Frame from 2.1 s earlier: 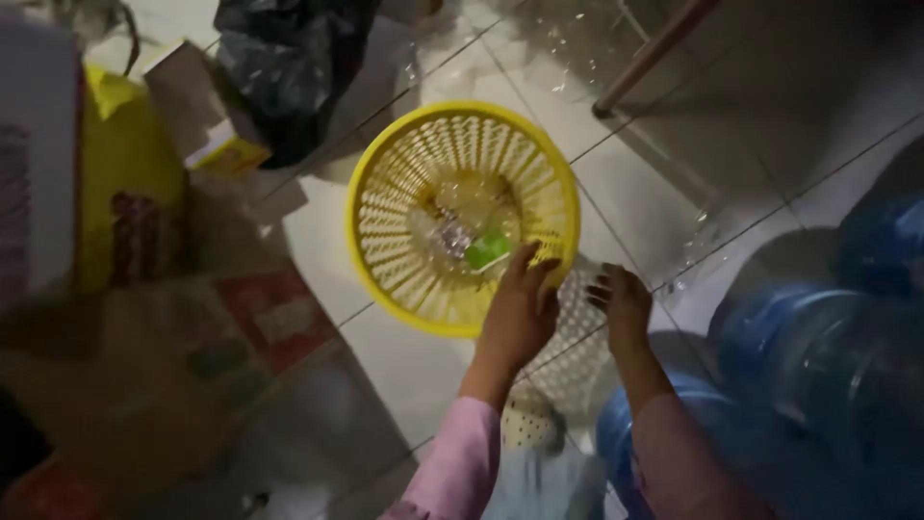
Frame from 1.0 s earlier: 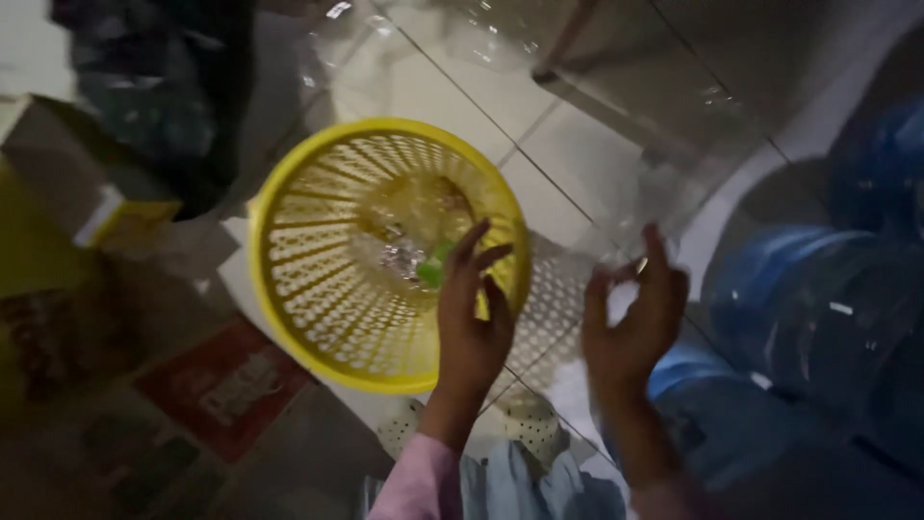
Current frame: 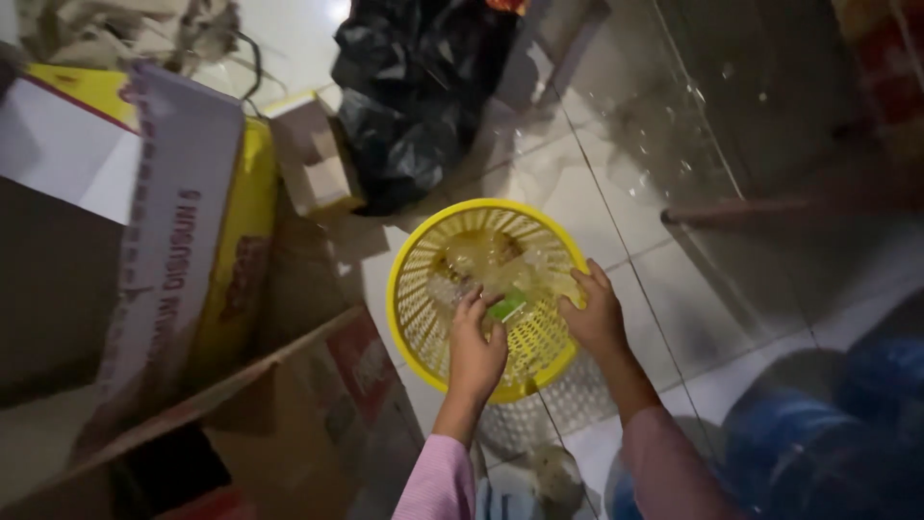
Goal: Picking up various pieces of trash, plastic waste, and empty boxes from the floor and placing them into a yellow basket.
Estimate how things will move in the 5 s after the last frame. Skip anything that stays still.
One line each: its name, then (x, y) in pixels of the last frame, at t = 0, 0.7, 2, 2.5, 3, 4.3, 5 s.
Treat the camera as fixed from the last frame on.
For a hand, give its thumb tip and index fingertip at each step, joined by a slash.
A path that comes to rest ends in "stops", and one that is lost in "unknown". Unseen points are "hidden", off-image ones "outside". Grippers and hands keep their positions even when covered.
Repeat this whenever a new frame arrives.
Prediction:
yellow plastic basket: (488, 299) (433, 278) (498, 165) stops
large clear plastic wrapper: (653, 152) (653, 152) (653, 152) (637, 166) (543, 134) (478, 163) (478, 163)
clear plastic film: (739, 87) (739, 87) (739, 87) (739, 87) (739, 87) (739, 87) (702, 76)
left hand: (496, 323)/(499, 296) (474, 218)/(453, 211) (545, 175)/(549, 152) (570, 128)/(581, 102) (517, 97)/(494, 62) (571, 143)/(574, 119) (646, 124)/(651, 105)
right hand: (563, 298)/(573, 272) (527, 165)/(527, 156) (550, 261)/(552, 272) (639, 178)/(646, 177) (525, 228)/(523, 205) (612, 157)/(609, 151) (621, 143)/(624, 129)

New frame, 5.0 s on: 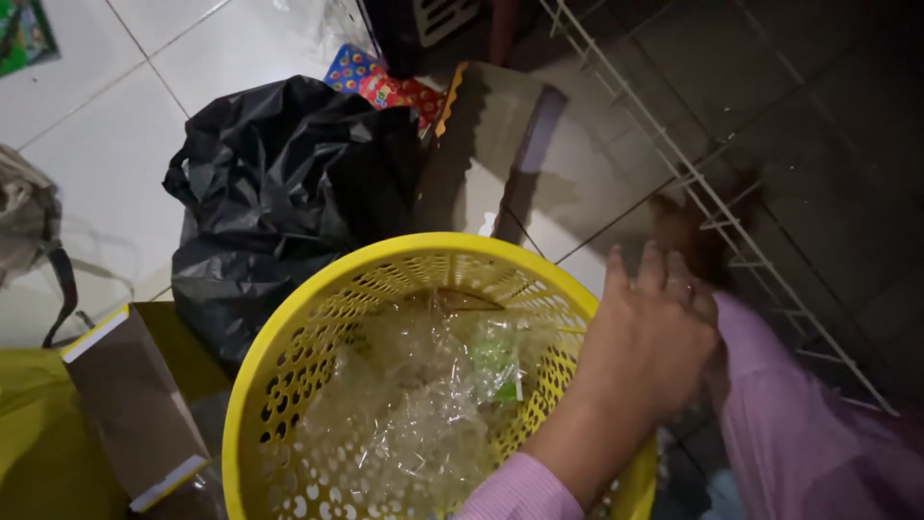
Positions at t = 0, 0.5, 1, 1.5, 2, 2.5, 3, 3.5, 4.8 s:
yellow plastic basket: (433, 397) (433, 397) (433, 397) (433, 397) (433, 397) (433, 397) (436, 457) outside outside
clear plastic film: (729, 166) (615, 246) (446, 372) (434, 405) (325, 500) hidden hidden hidden hidden
torn orange cardboard box: (488, 152) (488, 152) (488, 152) (490, 155) (470, 206) (427, 481) (448, 411) outside outside
yellow Siip snack box: (141, 404) (141, 404) (141, 404) (141, 404) (141, 404) (141, 404) (141, 404) hidden (152, 357)
left hand: (693, 328)/(690, 282) (595, 403)/(613, 348) (442, 430)/(473, 371) (426, 423)/(427, 408) outside/(302, 493) outside outside outside (62, 376)/(52, 345)
right hand: (638, 301)/(637, 279) (660, 389)/(654, 334) (594, 265)/(581, 294) (493, 266)/(484, 261) outside outside outside/(404, 514) unknown

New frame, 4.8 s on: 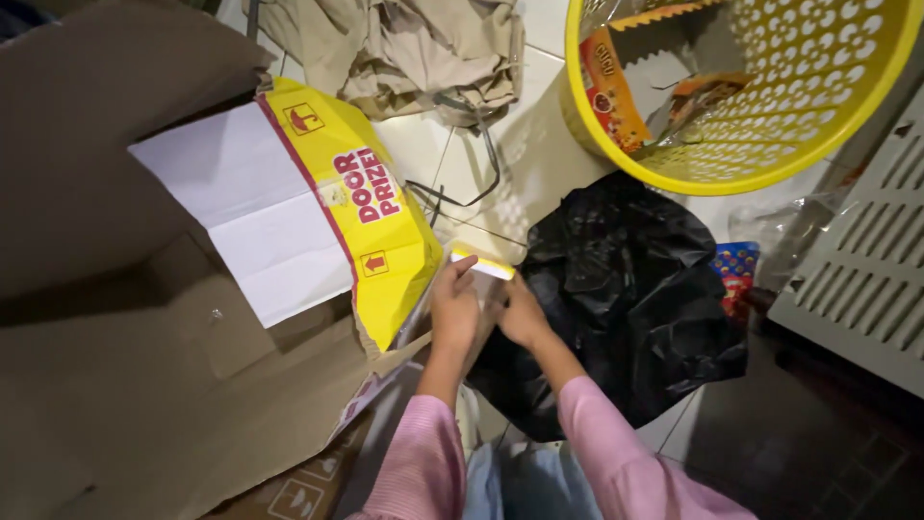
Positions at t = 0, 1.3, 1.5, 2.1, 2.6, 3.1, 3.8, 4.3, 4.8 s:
yellow Siip snack box: (481, 289) (726, 33) (726, 33) (726, 33) (726, 33) (726, 33) (726, 33) (672, 22) (639, 48)
black plastic bag: (628, 303) (628, 303) (628, 303) (551, 280) (530, 270) (544, 278) (679, 284) stops
blue and red snack card with clear plastic: (736, 274) (736, 274) (736, 274) (736, 274) (736, 274) (730, 286) (873, 45) (707, 84) (717, 72)
left hand: (467, 292)/(471, 259) (736, 163)/(837, 58) (716, 162)/(754, 90) (672, 358)/(747, 292) (632, 289)/(618, 280) (628, 290)/(630, 266) (787, 157)/(834, 96) (671, 111)/(710, 76) (673, 101)/(694, 80)
right hand: (492, 306)/(498, 270) (801, 231)/(794, 208) (767, 221)/(768, 199) (618, 314)/(629, 280) (704, 277)/(758, 210) (693, 271)/(708, 237) outside (689, 141)/(684, 117) (859, 150)/(855, 132)

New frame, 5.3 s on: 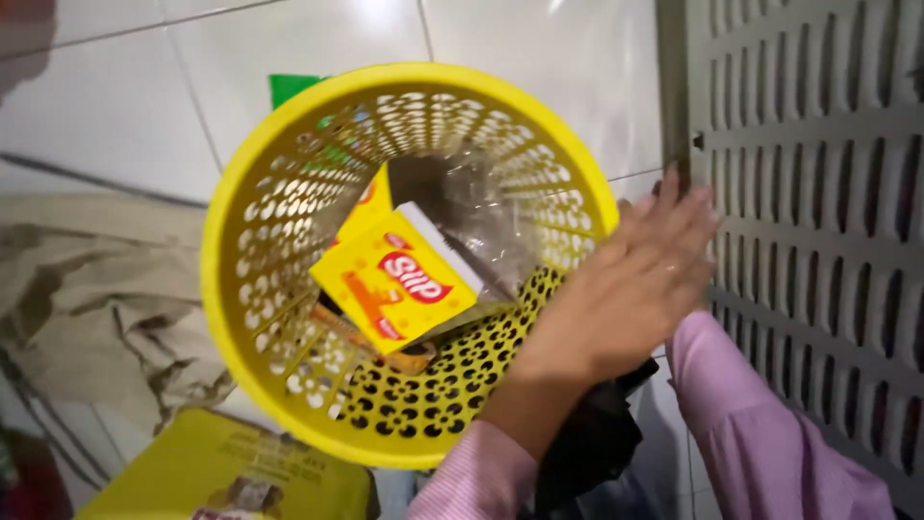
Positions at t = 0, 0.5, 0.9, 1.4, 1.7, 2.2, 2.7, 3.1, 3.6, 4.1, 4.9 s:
yellow plastic basket: (411, 264) (411, 264) (411, 264) (411, 264) (416, 270) outside hidden hidden hidden hidden hidden
small orange snack wrapper: (662, 188) (649, 182) (749, 301) (533, 42) stops
green snack card with beige back: (297, 92) (297, 92) (297, 92) (297, 92) (297, 92) (297, 92) (297, 92) (357, 165) (279, 345) outside hidden
dark packing straps: (94, 181) (94, 181) (94, 181) (94, 181) (94, 181) (94, 181) (94, 181) (190, 232) (11, 351) hidden hidden
beige cloth: (101, 303) (101, 303) (101, 303) (101, 303) (101, 303) (101, 303) (101, 303) (101, 303) (10, 347) (106, 306) outside
left hand: (682, 290)/(721, 245) (658, 271)/(680, 206) (668, 357)/(743, 299) (459, 392)/(466, 337) (378, 460)/(389, 416) (310, 345)/(296, 309) (299, 290)/(298, 268) (292, 294)/(292, 272) (264, 332)/(170, 270) outside outside/(120, 196)
right hand: (653, 185)/(673, 182) (604, 234)/(635, 205) (725, 349)/(740, 312) (570, 327)/(582, 251) (549, 359)/(546, 336) (540, 187)/(527, 183) (313, 214)/(264, 182) (305, 215)/(302, 207) (264, 308)/(274, 283) unknown

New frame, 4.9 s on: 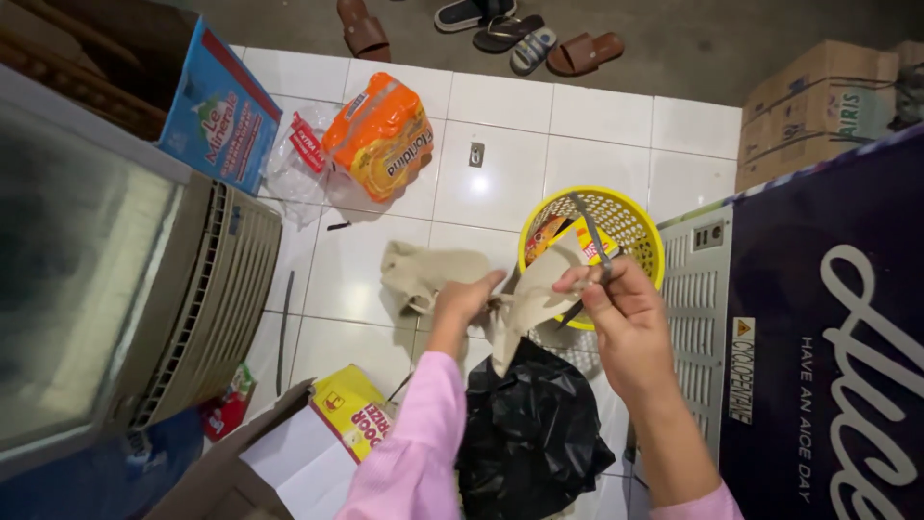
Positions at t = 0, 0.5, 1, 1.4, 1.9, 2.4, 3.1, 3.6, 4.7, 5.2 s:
green snack card with beige back: (531, 303) (555, 419) (659, 455) (653, 455) (462, 375) (459, 386) (496, 385) (499, 369) outside hidden
dark packing straps: (595, 253) (532, 279) (600, 292) (616, 313) (598, 270) (583, 233) (676, 258) (739, 64) hidden hidden
beige cloth: (430, 277) (458, 297) (436, 237) (441, 219) (499, 186) (463, 198) (465, 102) (443, 247) stops
left hand: (500, 270)/(480, 300) (431, 239)/(422, 229) (399, 196)/(393, 186) (399, 180)/(396, 174) (474, 193)/(456, 176) (433, 113)/(413, 84) (502, 60)/(484, 45) (469, 328)/(493, 279) unknown
right hand: (589, 286)/(594, 286) (590, 329)/(590, 335) (657, 343)/(654, 360) (644, 326)/(649, 338) (460, 250)/(483, 208) (518, 281)/(520, 300) (588, 313)/(561, 295) (583, 257)/(542, 269) outside unknown

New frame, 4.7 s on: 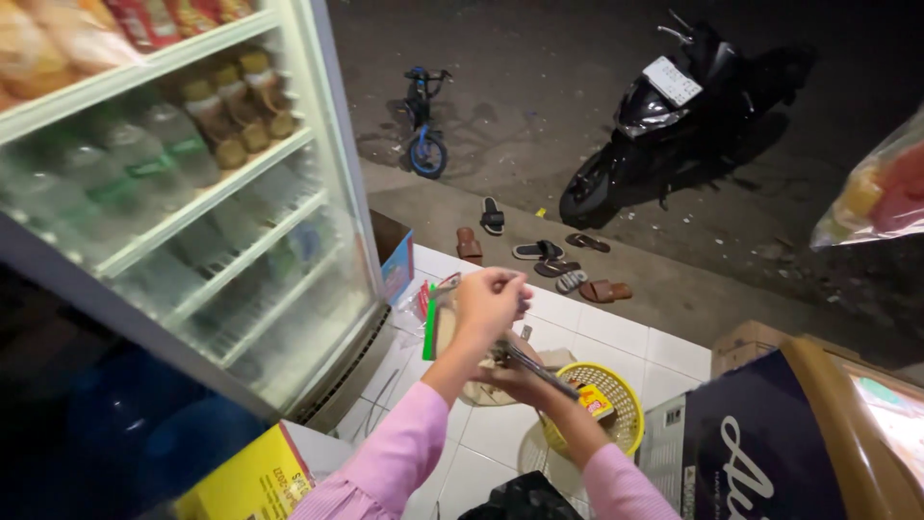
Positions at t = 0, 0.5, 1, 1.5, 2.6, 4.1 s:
green snack card with beige back: (450, 329) (498, 256) (553, 297) (528, 322) (550, 367) (557, 303)
dark packing straps: (527, 364) (541, 275) (567, 299) (524, 309) (539, 326) (550, 299)
left hand: (520, 275)/(526, 280) (450, 391)/(439, 349) (435, 295)/(448, 296) (454, 284)/(470, 279) (512, 251)/(535, 272) (550, 316)/(540, 288)
right hand: (487, 365)/(483, 351) (518, 256)/(506, 258) (561, 296)/(545, 289) (531, 310)/(529, 315) (526, 343)/(539, 308) (559, 281)/(545, 279)

